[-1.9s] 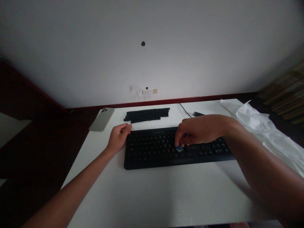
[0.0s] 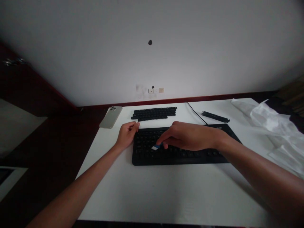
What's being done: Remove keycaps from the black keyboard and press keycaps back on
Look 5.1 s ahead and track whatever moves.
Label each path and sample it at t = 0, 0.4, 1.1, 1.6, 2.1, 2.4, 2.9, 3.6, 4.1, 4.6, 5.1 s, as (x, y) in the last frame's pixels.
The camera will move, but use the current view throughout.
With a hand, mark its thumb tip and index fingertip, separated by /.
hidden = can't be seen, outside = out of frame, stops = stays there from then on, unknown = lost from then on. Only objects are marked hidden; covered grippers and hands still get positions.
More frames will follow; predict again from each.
blue cleaning brush: (158, 145) (156, 146) (174, 121) (209, 126) (243, 131) stops
wide black keycap: hidden hidden (130, 124) (130, 124) (130, 124) (130, 124) (143, 131) (141, 149) stops
left hand: (139, 123)/(136, 132) (140, 123)/(136, 132) (126, 116)/(123, 119) (128, 120)/(125, 122) (130, 127)/(131, 122) (127, 127)/(131, 122) (136, 136)/(139, 130) (137, 138)/(136, 137) (136, 152)/(134, 146) (137, 153)/(134, 146) (137, 151)/(128, 143)
right hand: (168, 142)/(157, 147) (164, 143)/(153, 146) (180, 121)/(171, 122) unknown

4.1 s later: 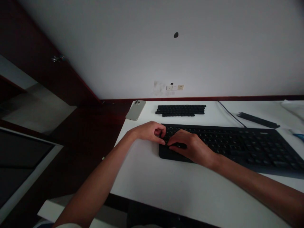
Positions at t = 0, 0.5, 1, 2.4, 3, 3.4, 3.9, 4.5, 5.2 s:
black keycap: hidden hidden hidden hidden (166, 115) (165, 114) (163, 119) (179, 125) (178, 135)
left hand: (165, 145)/(162, 139) (165, 146)/(162, 140) (165, 145)/(156, 136) (166, 126)/(153, 127) (161, 118)/(160, 120) (160, 120)/(164, 114) (161, 120)/(162, 119) (174, 129)/(177, 121) (172, 124)/(171, 113)
right hand: (171, 148)/(167, 146) (172, 150)/(167, 149) (176, 149)/(167, 148) (171, 153)/(168, 147) (174, 189)/(175, 190) (174, 189)/(173, 190) (173, 188)/(172, 189) (184, 131)/(181, 127) (181, 139)/(176, 135)

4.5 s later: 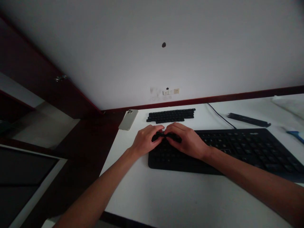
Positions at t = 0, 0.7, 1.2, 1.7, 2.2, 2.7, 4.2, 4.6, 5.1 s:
black keycap: (163, 133) (163, 144) (162, 155) (162, 156) (163, 158) (157, 157) (149, 161) (147, 157) (149, 155)
left hand: (161, 136)/(163, 128) (158, 133)/(157, 122) (154, 127)/(155, 123) (155, 129)/(156, 125) (155, 128)/(156, 127) (155, 128)/(156, 128) (153, 130)/(156, 128) (154, 130)/(157, 128) (151, 127)/(155, 125)
right hand: (170, 138)/(165, 135) (167, 147)/(162, 144) (167, 156)/(162, 157) (166, 157)/(168, 162) (170, 161)/(166, 164) (164, 161)/(159, 162) (156, 170)/(148, 162) (155, 164)/(146, 157) (155, 160)/(148, 155)

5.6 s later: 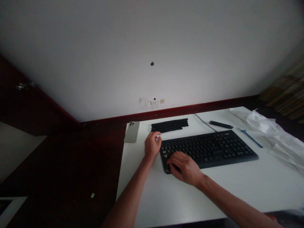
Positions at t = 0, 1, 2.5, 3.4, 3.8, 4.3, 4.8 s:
black keycap: (161, 132) (161, 132) (185, 147) (182, 149) (179, 159) stops
left hand: (159, 138)/(161, 135) (161, 135)/(161, 132) (184, 147)/(177, 144) (164, 131)/(160, 135) stops
right hand: (172, 165)/(167, 165) (188, 150)/(184, 150) (185, 148)/(185, 146) (185, 152)/(181, 149) (182, 159)/(178, 158) (182, 160)/(177, 162) (185, 166)/(179, 159)

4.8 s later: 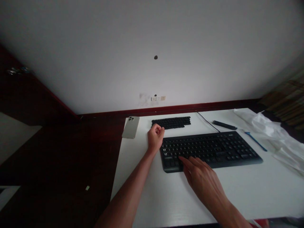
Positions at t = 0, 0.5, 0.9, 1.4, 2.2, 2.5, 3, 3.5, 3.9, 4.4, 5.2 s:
black keycap: hidden hidden hidden hidden hidden hidden (165, 128) (165, 128) (164, 128) (170, 132) (172, 133)
left hand: (163, 128)/(160, 133) (164, 129)/(161, 134) (164, 129)/(161, 134) (164, 129)/(161, 134) (164, 128)/(161, 133) (164, 128)/(161, 133) (148, 121)/(151, 131) (147, 120)/(151, 129) (149, 120)/(152, 129) stops
right hand: (187, 165)/(180, 158) (190, 176)/(181, 159) (189, 179)/(181, 159) (187, 177)/(181, 159) (186, 171)/(184, 153) (186, 172)/(181, 157) (188, 166)/(186, 152) (173, 133)/(166, 128) (170, 132)/(164, 127) (175, 135)/(168, 133) (174, 135)/(171, 134)

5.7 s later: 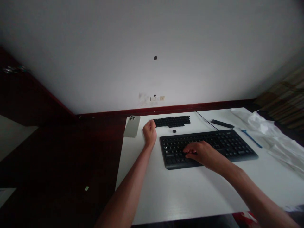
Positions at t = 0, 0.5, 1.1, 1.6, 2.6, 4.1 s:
right hand: (188, 155)/(184, 154) (186, 154)/(184, 155) (188, 154)/(185, 148) (187, 153)/(184, 148) (187, 151)/(184, 150) (193, 170)/(190, 163)

